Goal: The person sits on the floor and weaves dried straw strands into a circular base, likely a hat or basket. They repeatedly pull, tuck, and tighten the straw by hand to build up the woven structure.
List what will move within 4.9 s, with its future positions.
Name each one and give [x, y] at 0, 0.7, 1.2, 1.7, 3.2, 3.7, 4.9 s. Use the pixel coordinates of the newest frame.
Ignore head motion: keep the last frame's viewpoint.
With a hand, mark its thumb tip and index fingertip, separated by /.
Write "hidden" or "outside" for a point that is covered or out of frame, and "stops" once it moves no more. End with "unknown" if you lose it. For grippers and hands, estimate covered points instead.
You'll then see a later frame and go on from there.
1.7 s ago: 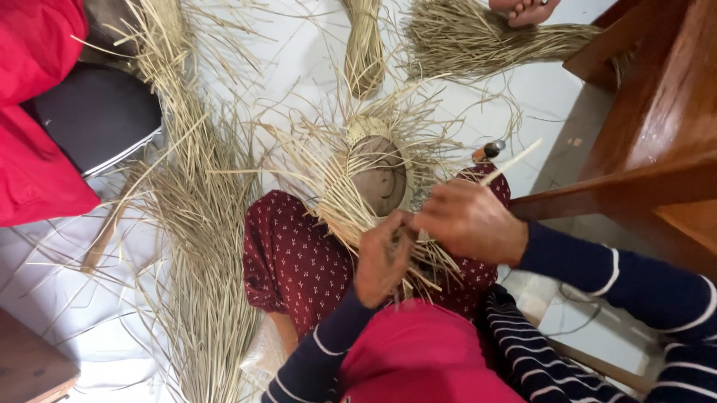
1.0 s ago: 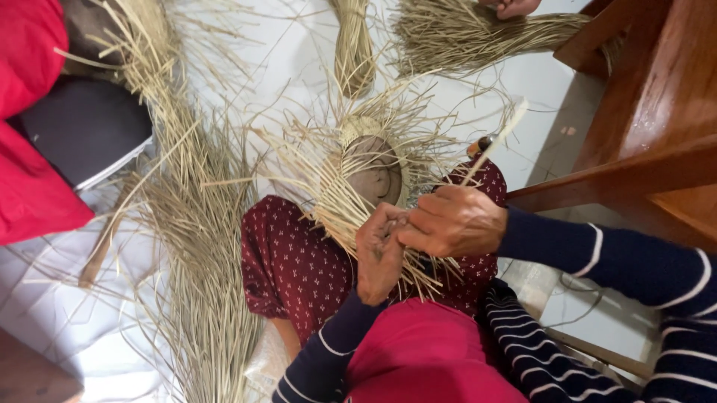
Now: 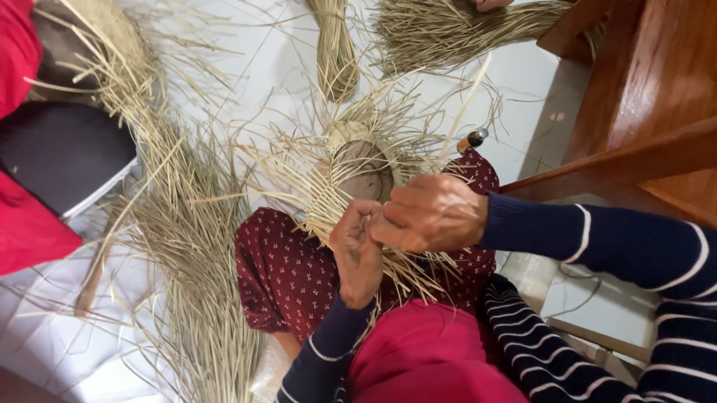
partly woven straw basket on a round mold: [358, 179] [358, 179] [358, 179] [358, 179] [322, 166] [328, 165] [327, 163]
left hand: [379, 211]/[389, 219] [325, 221]/[336, 181] [317, 221]/[323, 219] [93, 286]/[91, 291] [281, 212]/[273, 206] [292, 200]/[282, 197] [288, 195]/[286, 199]
right hand: [380, 220]/[383, 225] [364, 230]/[345, 230] [441, 214]/[392, 239] [647, 54]/[639, 45] [294, 196]/[299, 196] [294, 195]/[302, 196] [326, 190]/[327, 191]

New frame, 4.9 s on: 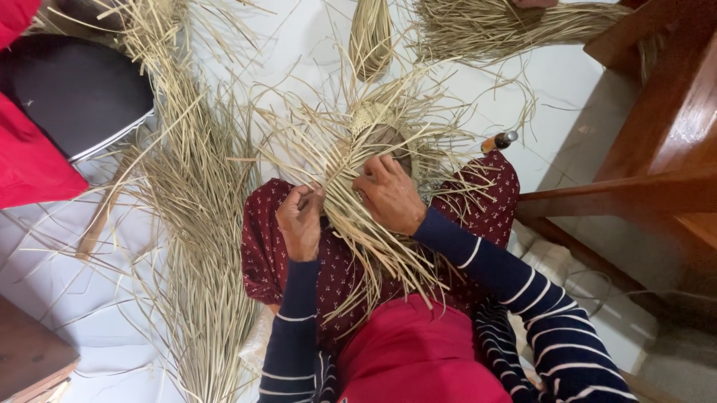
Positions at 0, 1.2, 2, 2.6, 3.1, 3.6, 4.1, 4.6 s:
right hand: [361, 190]/[362, 191] [334, 189]/[314, 184] [328, 188]/[306, 183] [331, 196]/[327, 191] [327, 183]/[327, 184] [325, 196]/[321, 183] [328, 193]/[324, 184] [327, 188]/[324, 179]

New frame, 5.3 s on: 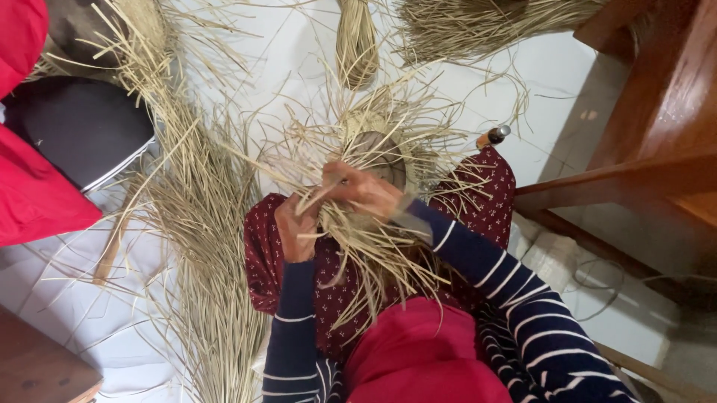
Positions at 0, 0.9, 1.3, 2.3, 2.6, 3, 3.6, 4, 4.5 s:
partly woven straw basket on a round mold: [367, 170] [369, 169] [373, 175] [375, 184] [387, 183] [403, 197] [390, 206] stops
left hand: [330, 189]/[330, 192] [323, 189]/[323, 196] [329, 196]/[326, 198] [327, 205]/[326, 206] [325, 197]/[311, 217] [308, 252]/[266, 241] [413, 253]/[415, 251] [393, 239]/[402, 242] [406, 227]/[412, 230]
right hand: [332, 205]/[332, 197] [321, 193]/[326, 182] [327, 189]/[328, 192] [378, 254]/[380, 253] [441, 300]/[432, 296] [438, 259]/[439, 261] [420, 249]/[424, 253] [392, 244]/[398, 247] [412, 223]/[411, 225]

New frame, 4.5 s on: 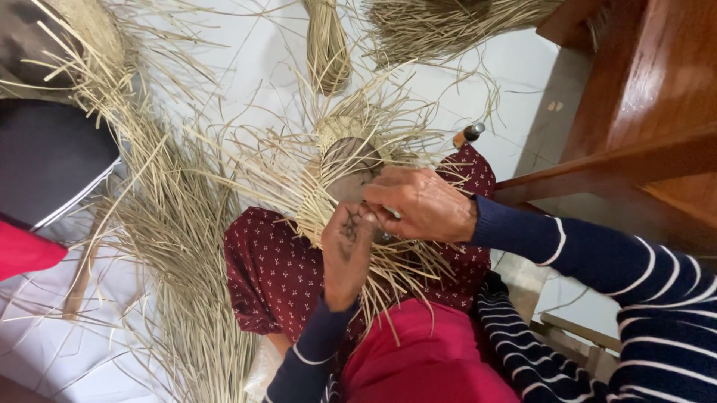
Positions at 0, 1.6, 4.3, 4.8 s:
left hand: [371, 213]/[378, 215] [332, 387]/[310, 374] [392, 202]/[413, 187] [233, 303]/[235, 279]
right hand: [376, 209]/[376, 210] outside/[462, 6] [551, 118]/[511, 86] [308, 183]/[304, 183]

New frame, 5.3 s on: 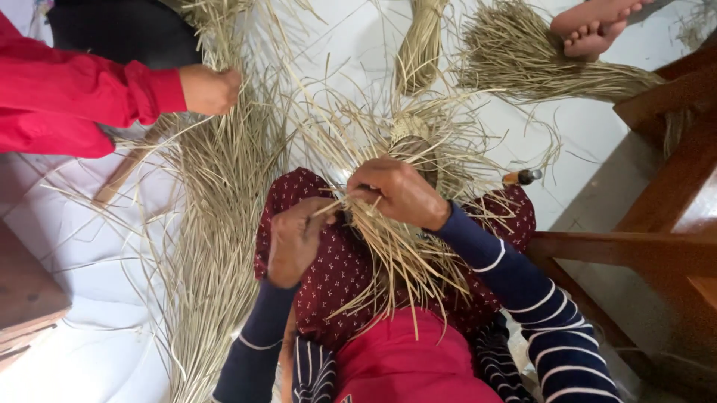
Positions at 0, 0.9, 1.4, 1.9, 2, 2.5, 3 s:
left hand: [322, 208]/[335, 209] [299, 215]/[305, 207] [356, 180]/[355, 187] [358, 175]/[358, 180] [355, 181]/[354, 183] [352, 175]/[353, 174] [349, 181]/[348, 175]
right hand: [352, 196]/[353, 192] [371, 182]/[373, 182] [432, 139]/[423, 136] [381, 189]/[388, 190] [375, 193]/[385, 196] [349, 181]/[351, 178] [359, 199]/[354, 188]

